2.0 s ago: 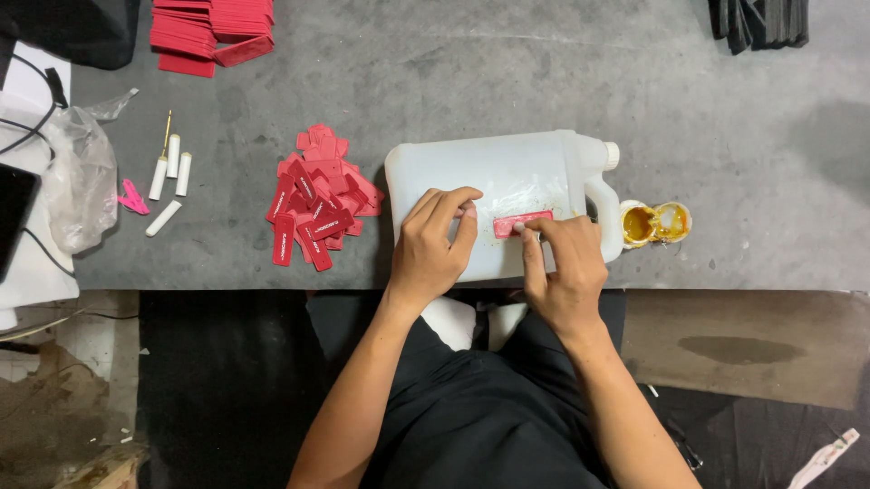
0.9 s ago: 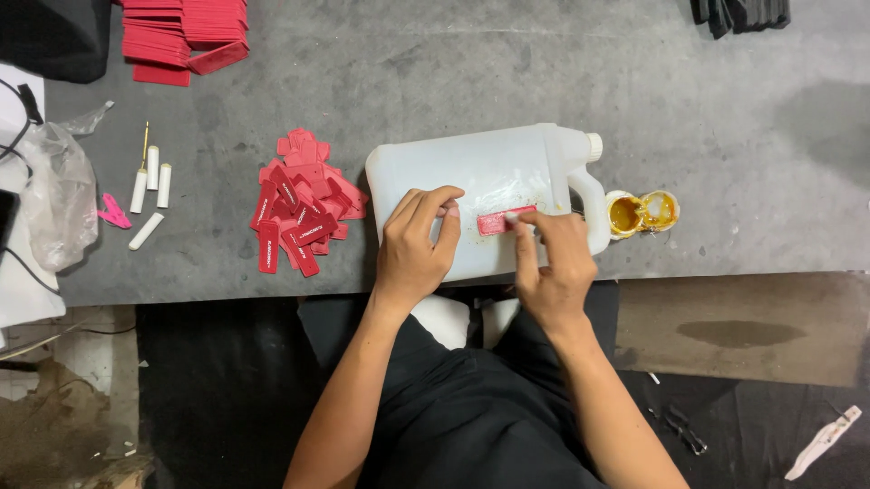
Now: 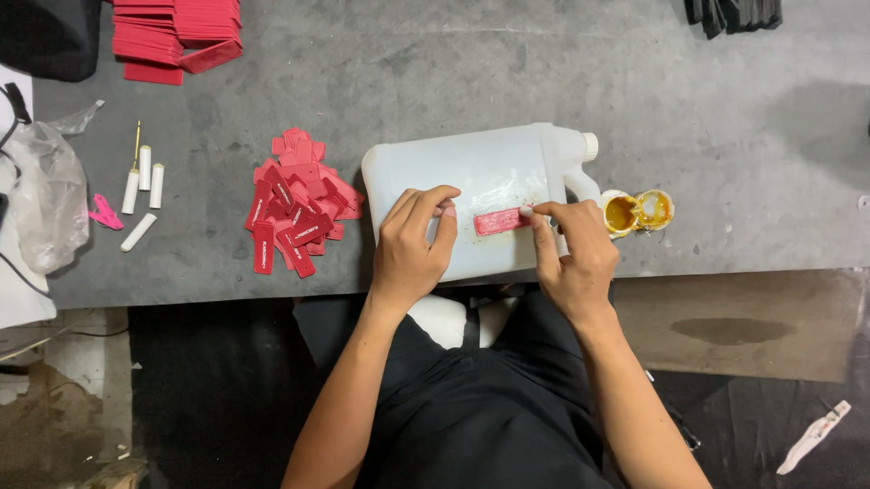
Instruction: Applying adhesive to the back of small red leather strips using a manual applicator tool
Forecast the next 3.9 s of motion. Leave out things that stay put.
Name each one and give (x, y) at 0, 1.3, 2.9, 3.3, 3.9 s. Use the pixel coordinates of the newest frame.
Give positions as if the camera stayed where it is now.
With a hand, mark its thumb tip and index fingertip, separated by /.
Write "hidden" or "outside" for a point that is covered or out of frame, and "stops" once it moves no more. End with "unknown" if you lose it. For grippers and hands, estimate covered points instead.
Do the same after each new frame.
white glue applicator stick: (530, 212) (523, 233) (511, 195) (508, 196) (507, 201)
left hand: (448, 207)/(457, 194) (487, 231)/(492, 220) (503, 194)/(512, 179) (498, 195)/(507, 180) (499, 199)/(507, 186)
right hand: (536, 210)/(535, 209) (514, 227)/(514, 219) unknown

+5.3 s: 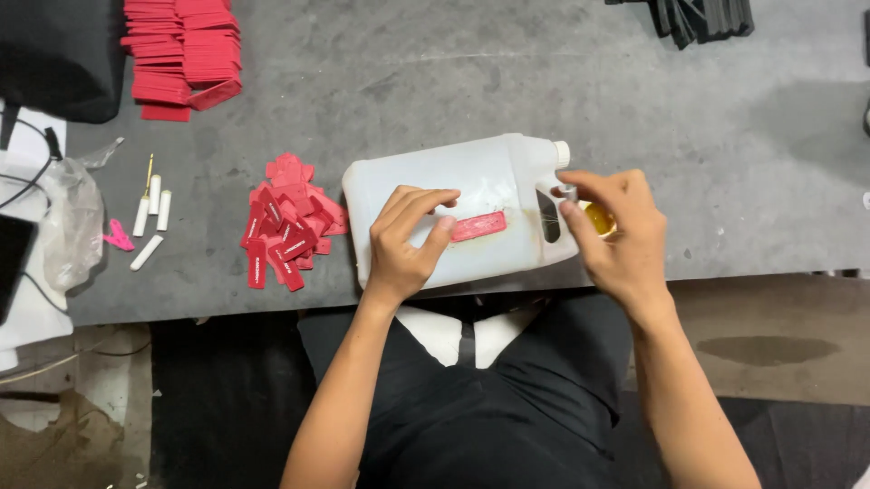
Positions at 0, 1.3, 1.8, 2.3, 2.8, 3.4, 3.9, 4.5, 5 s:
white glue applicator stick: (567, 193) (630, 237) (679, 218) (495, 225) (499, 224) (499, 213) (505, 219) (493, 217) (511, 215)
left hand: (452, 211)/(458, 194) (444, 202)/(455, 196) (440, 204)/(451, 197) (434, 201)/(447, 195) stops
right hand: (568, 201)/(567, 178) (626, 234)/(635, 232) (685, 214)/(695, 216) (493, 225)/(500, 218) (501, 225)/(505, 220) (503, 211)/(508, 208) (508, 218)/(511, 214) (493, 217)/(497, 217) (513, 215)/(517, 213)

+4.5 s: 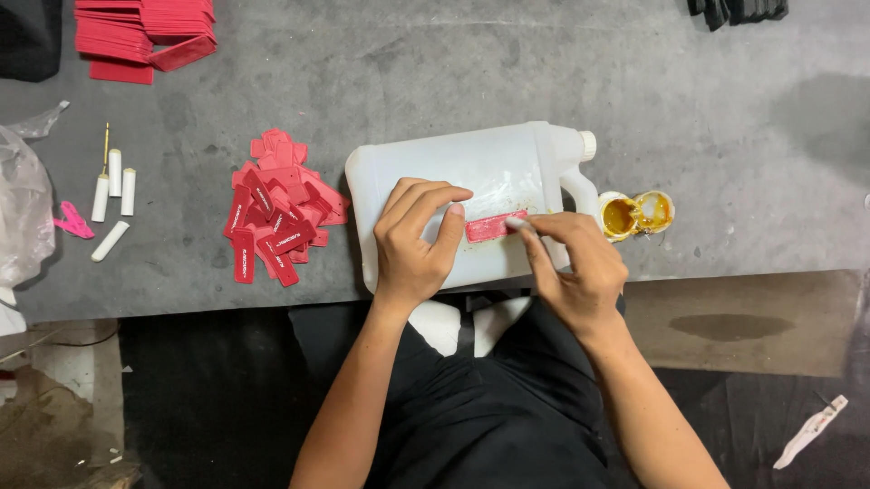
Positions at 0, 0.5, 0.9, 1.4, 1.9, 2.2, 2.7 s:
white glue applicator stick: (521, 224) (540, 222) (536, 229) (483, 244) (470, 230) (466, 233) (534, 224)
left hand: (453, 201)/(470, 197) (453, 203)/(468, 197) (451, 201)/(467, 197) (444, 197)/(460, 193) (436, 195)/(453, 190) stops
right hand: (521, 223)/(526, 224) (542, 221)/(547, 220) (541, 229)/(546, 230) (486, 244)/(491, 247) (474, 232)/(475, 232) (472, 233)/(473, 233) (541, 223)/(546, 222)

